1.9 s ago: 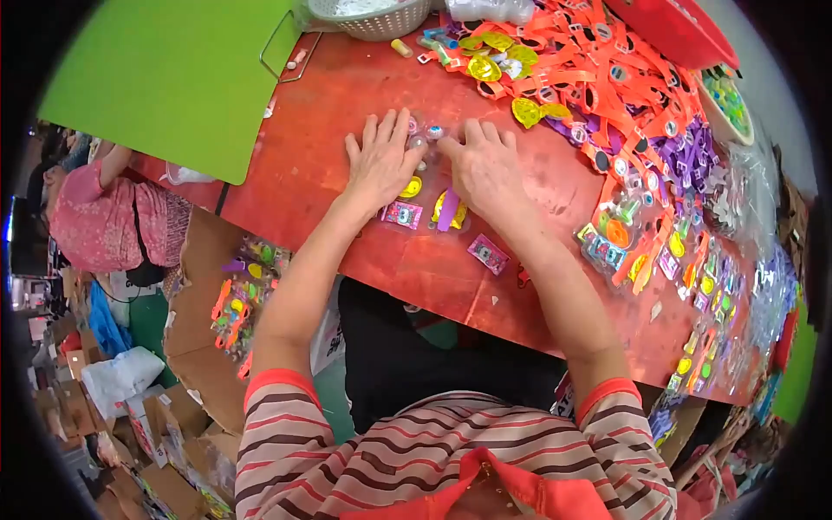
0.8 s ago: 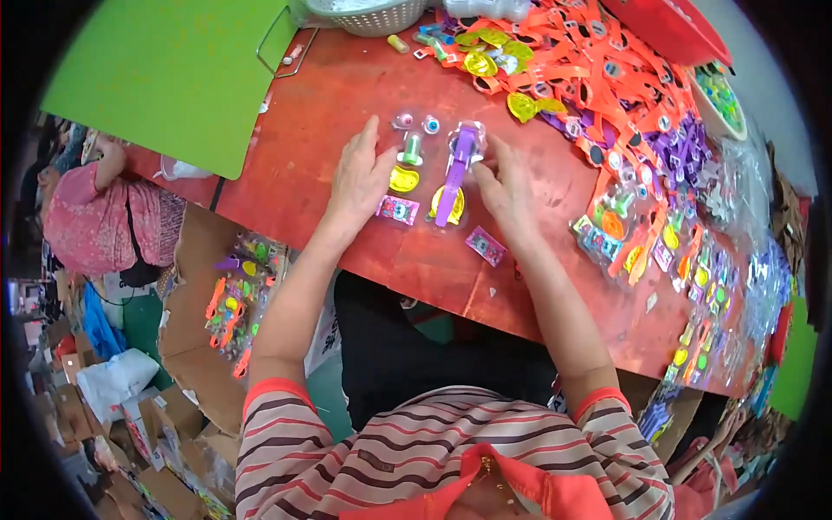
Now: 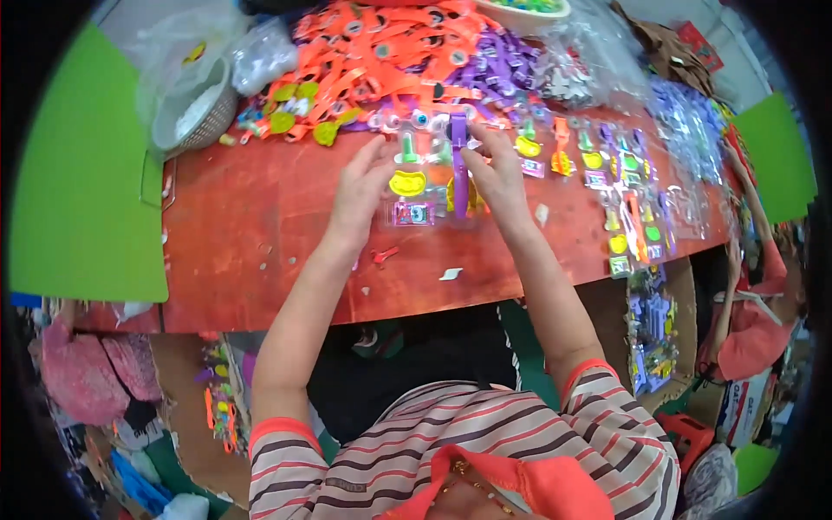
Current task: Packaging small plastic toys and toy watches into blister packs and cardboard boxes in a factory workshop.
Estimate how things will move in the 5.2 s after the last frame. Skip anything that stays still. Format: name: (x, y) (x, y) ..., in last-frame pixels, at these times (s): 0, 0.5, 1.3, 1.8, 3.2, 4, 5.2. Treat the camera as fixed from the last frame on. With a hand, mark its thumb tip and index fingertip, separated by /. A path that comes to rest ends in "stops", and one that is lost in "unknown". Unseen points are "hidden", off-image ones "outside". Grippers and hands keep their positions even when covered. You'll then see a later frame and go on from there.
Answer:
blister pack with purple watch and yellow toy: (430, 172) (454, 172) (447, 171) (449, 166) hidden hidden hidden
blister pack with orange watch and pink card: (542, 146) (536, 147) (535, 150) (514, 161) (500, 153) (194, 379) (253, 333)
left hand: (395, 160)/(388, 139) (426, 166)/(406, 134) (416, 173)/(393, 146) (428, 133)/(414, 96) (475, 139)/(468, 130) (178, 391)/(176, 373) (235, 359)/(240, 358)
right hand: (462, 151)/(468, 127) (563, 144)/(573, 134) (567, 156)/(573, 138) (554, 159)/(556, 132) (524, 149)/(510, 149) (193, 365)/(184, 336) (252, 317)/(253, 314)

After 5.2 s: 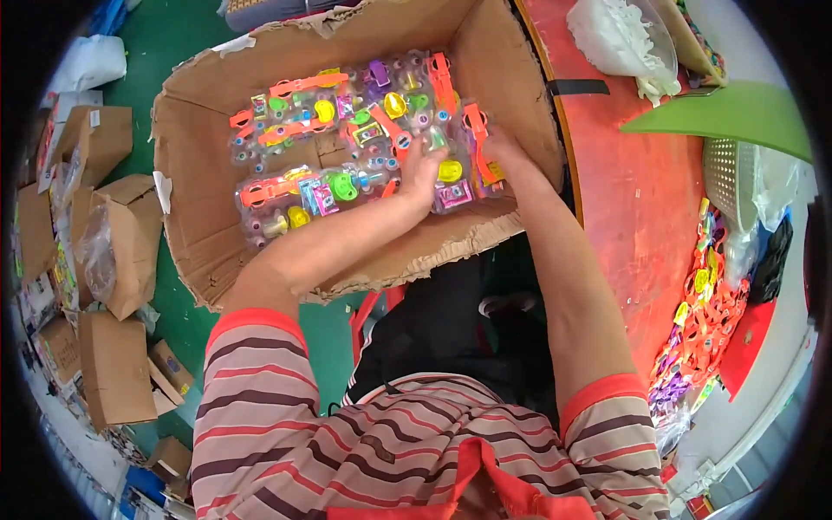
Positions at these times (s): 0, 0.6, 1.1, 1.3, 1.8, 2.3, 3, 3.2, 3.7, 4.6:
blister pack with orange watch and pink card: (460, 159) (456, 162) (442, 172) (444, 168) stops
orange toy watch: (391, 131) (391, 131) (391, 131) (391, 131) (391, 131) (395, 149) (353, 88) (500, 488) (574, 476) (582, 509)
left hand: (434, 149)/(418, 138) (437, 155)/(421, 146) (434, 161)/(414, 151) (434, 164)/(420, 149) (380, 141)/(389, 121) (365, 141)/(378, 127) (328, 93)/(329, 84) (435, 275)/(446, 273) (522, 357)/(530, 345) (563, 413)/(569, 409)
right hand: (472, 146)/(468, 139) (467, 151)/(466, 147) (456, 152)/(470, 135) (448, 170)/(454, 157) (450, 176)/(453, 173) (450, 159)/(449, 159) (429, 147)/(427, 134) (493, 172)/(451, 156) (621, 370)/(613, 367) (561, 437)/(545, 442)

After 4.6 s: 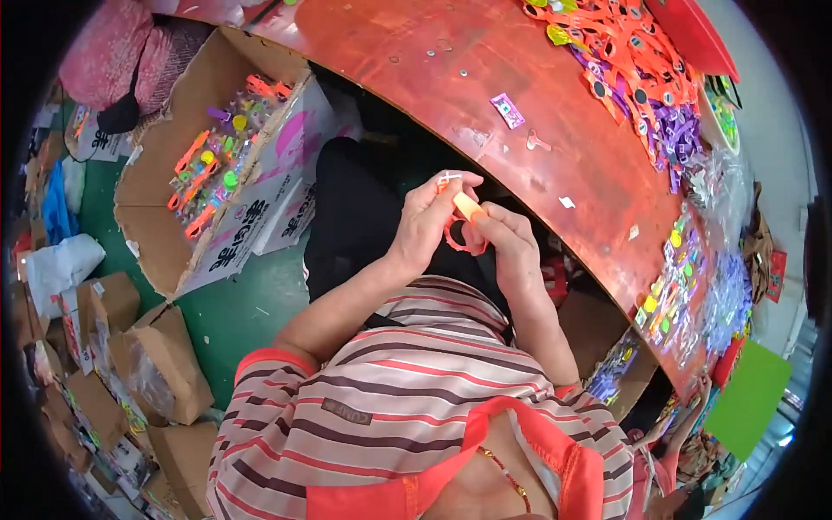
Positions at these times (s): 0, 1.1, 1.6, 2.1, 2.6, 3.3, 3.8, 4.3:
orange toy watch: (464, 218) (514, 194) (422, 168) (438, 184) (567, 187) (611, 107) (597, 110) (597, 110)
blister pack with orange watch and green card: (654, 304) (654, 304) (654, 304) (654, 304) (654, 304) (658, 291) (636, 234) (624, 181)
blister pack with purple watch and yellow toy: (680, 242) (680, 242) (680, 242) (680, 242) (680, 242) (680, 242) (686, 237) (653, 249)
left hand: (457, 184)/(478, 183) (515, 206)/(517, 191) (426, 168)/(444, 148) (413, 147)/(419, 150) (586, 152)/(600, 146) (604, 111)/(618, 99) (619, 231)/(648, 223) (608, 197)/(632, 185)
right hand: (481, 212)/(476, 237) (520, 192)/(522, 164) (536, 133)/(526, 140) (465, 218)/(450, 231) (541, 218)/(546, 213) (634, 273)/(658, 274) (669, 226)/(684, 222) (646, 241)/(667, 239)

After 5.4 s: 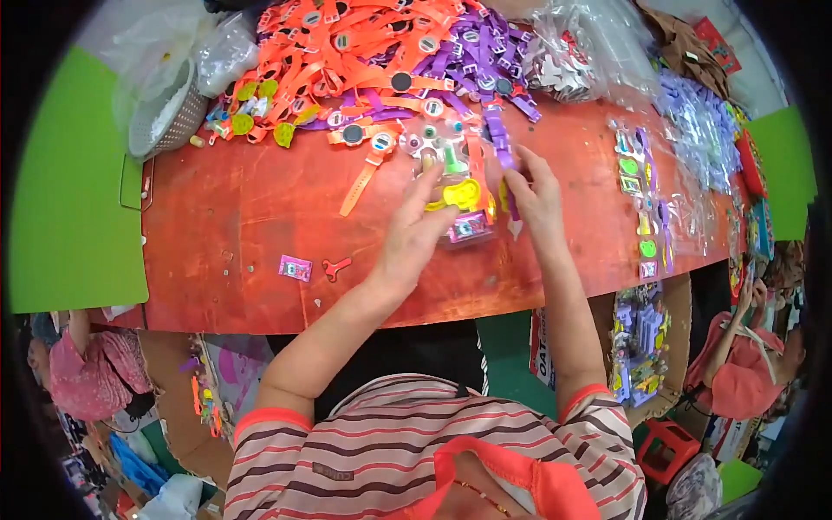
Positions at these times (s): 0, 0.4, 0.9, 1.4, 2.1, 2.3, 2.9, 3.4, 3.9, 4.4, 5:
blister pack with purple watch and yellow toy: (471, 179) (447, 182) (447, 182) (447, 182) (447, 182) (447, 182) (447, 182) (447, 182) hidden hidden hidden
blister pack with purple watch, green toy and pink card: (653, 240) (653, 240) (640, 238) (595, 233) (558, 210) (562, 211) (551, 195) hidden hidden hidden hidden
blister pack with purple watch, green toy and green card: (636, 161) (636, 161) (636, 161) (636, 161) (618, 156) (632, 168) (571, 215) (556, 189) (466, 160) (483, 152) (210, 321)
left hand: (455, 212)/(448, 172) (383, 197)/(380, 163) (579, 274)/(591, 248) (573, 265)/(588, 244) (531, 250)/(548, 223) (539, 262)/(555, 232) (547, 225)/(545, 206) (541, 213)/(529, 165) (434, 177)/(420, 151) (461, 132)/(435, 116) (188, 366)/(184, 340)
right hand: (510, 172)/(517, 152) (541, 183)/(559, 163) (643, 251)/(660, 245) (632, 222)/(643, 211) (640, 175)/(639, 174) (648, 190)/(646, 187) (604, 216)/(603, 206) (596, 207)/(597, 192) (506, 172)/(514, 156) (520, 160)/(504, 154) (209, 335)/(204, 312)

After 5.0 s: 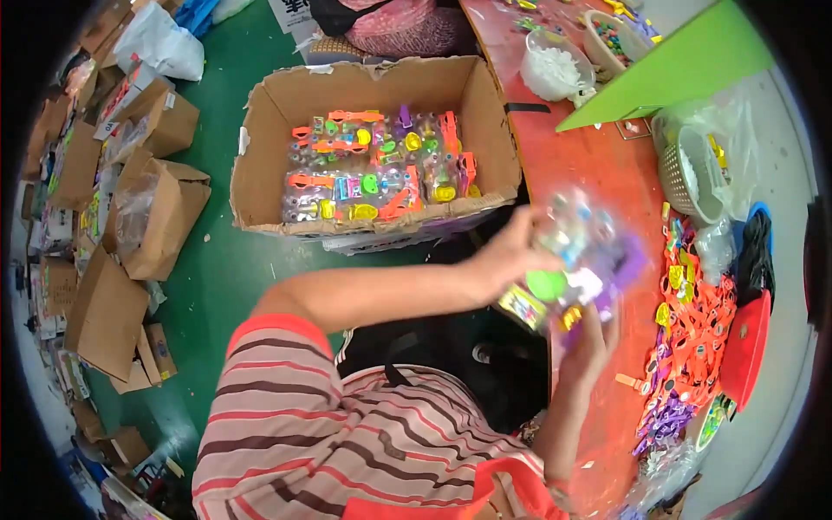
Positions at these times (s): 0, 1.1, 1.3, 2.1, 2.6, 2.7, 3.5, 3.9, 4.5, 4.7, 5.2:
blister pack with purple watch, green toy and green card: (569, 266) (439, 124) (439, 122) (435, 122) (431, 137) (435, 138) hidden hidden hidden hidden hidden
left hand: (558, 264)/(546, 217) (430, 114)/(430, 109) (429, 112)/(433, 107) (429, 106)/(443, 105) (435, 117)/(447, 112) (435, 118)/(441, 110) (439, 108)/(445, 84) (556, 273)/(586, 261) (541, 469)/(564, 472) (539, 468)/(559, 467) (538, 463)/(557, 464)
right hand: (587, 302)/(594, 283) (457, 121)/(457, 126) (457, 125)/(457, 130) (425, 168)/(429, 170) (426, 174)/(429, 173) (429, 172)/(432, 171) (434, 275)/(435, 258) (468, 403)/(487, 400) (506, 420)/(510, 420) (514, 430)/(515, 428) (467, 428)/(471, 431)

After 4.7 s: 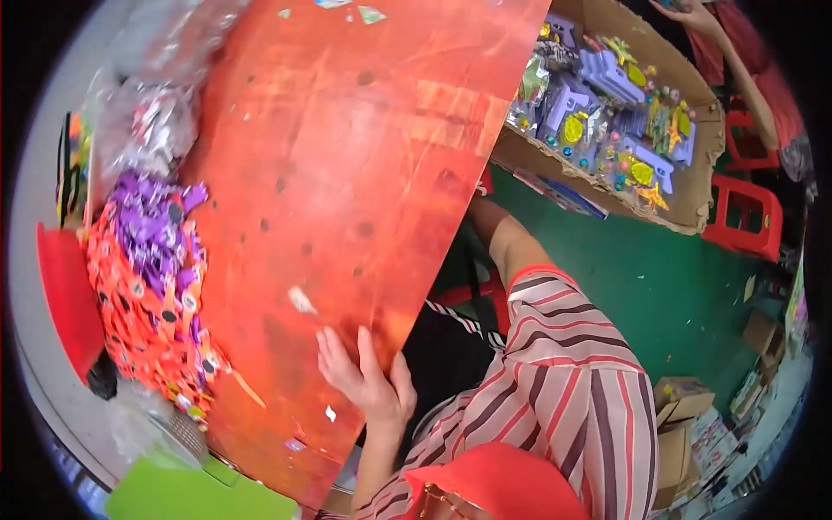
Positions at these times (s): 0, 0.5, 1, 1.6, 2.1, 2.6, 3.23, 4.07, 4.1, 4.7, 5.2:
white steel bottle: hidden hidden (481, 188) (478, 187) (517, 191) (532, 461) outside (400, 498) (398, 499) outside outside
purple bottle cap: hidden hidden (493, 191) (514, 191) (543, 192) (585, 487) outside outside outside (504, 324) hidden
left hand: (396, 353)/(362, 328) (395, 355)/(363, 328) (391, 351)/(363, 324) (391, 353)/(365, 325) (407, 347)/(372, 316) (517, 439)/(519, 416) outside/(507, 499) (430, 500)/(363, 495) (429, 501)/(362, 495) outside unknown
right hand: (420, 178)/(419, 168) (477, 200)/(475, 187) (490, 212)/(493, 201) (482, 188)/(497, 180) (541, 201)/(552, 182) (574, 496)/(585, 471) outside outside outside (514, 340)/(489, 305) (535, 274)/(524, 259)

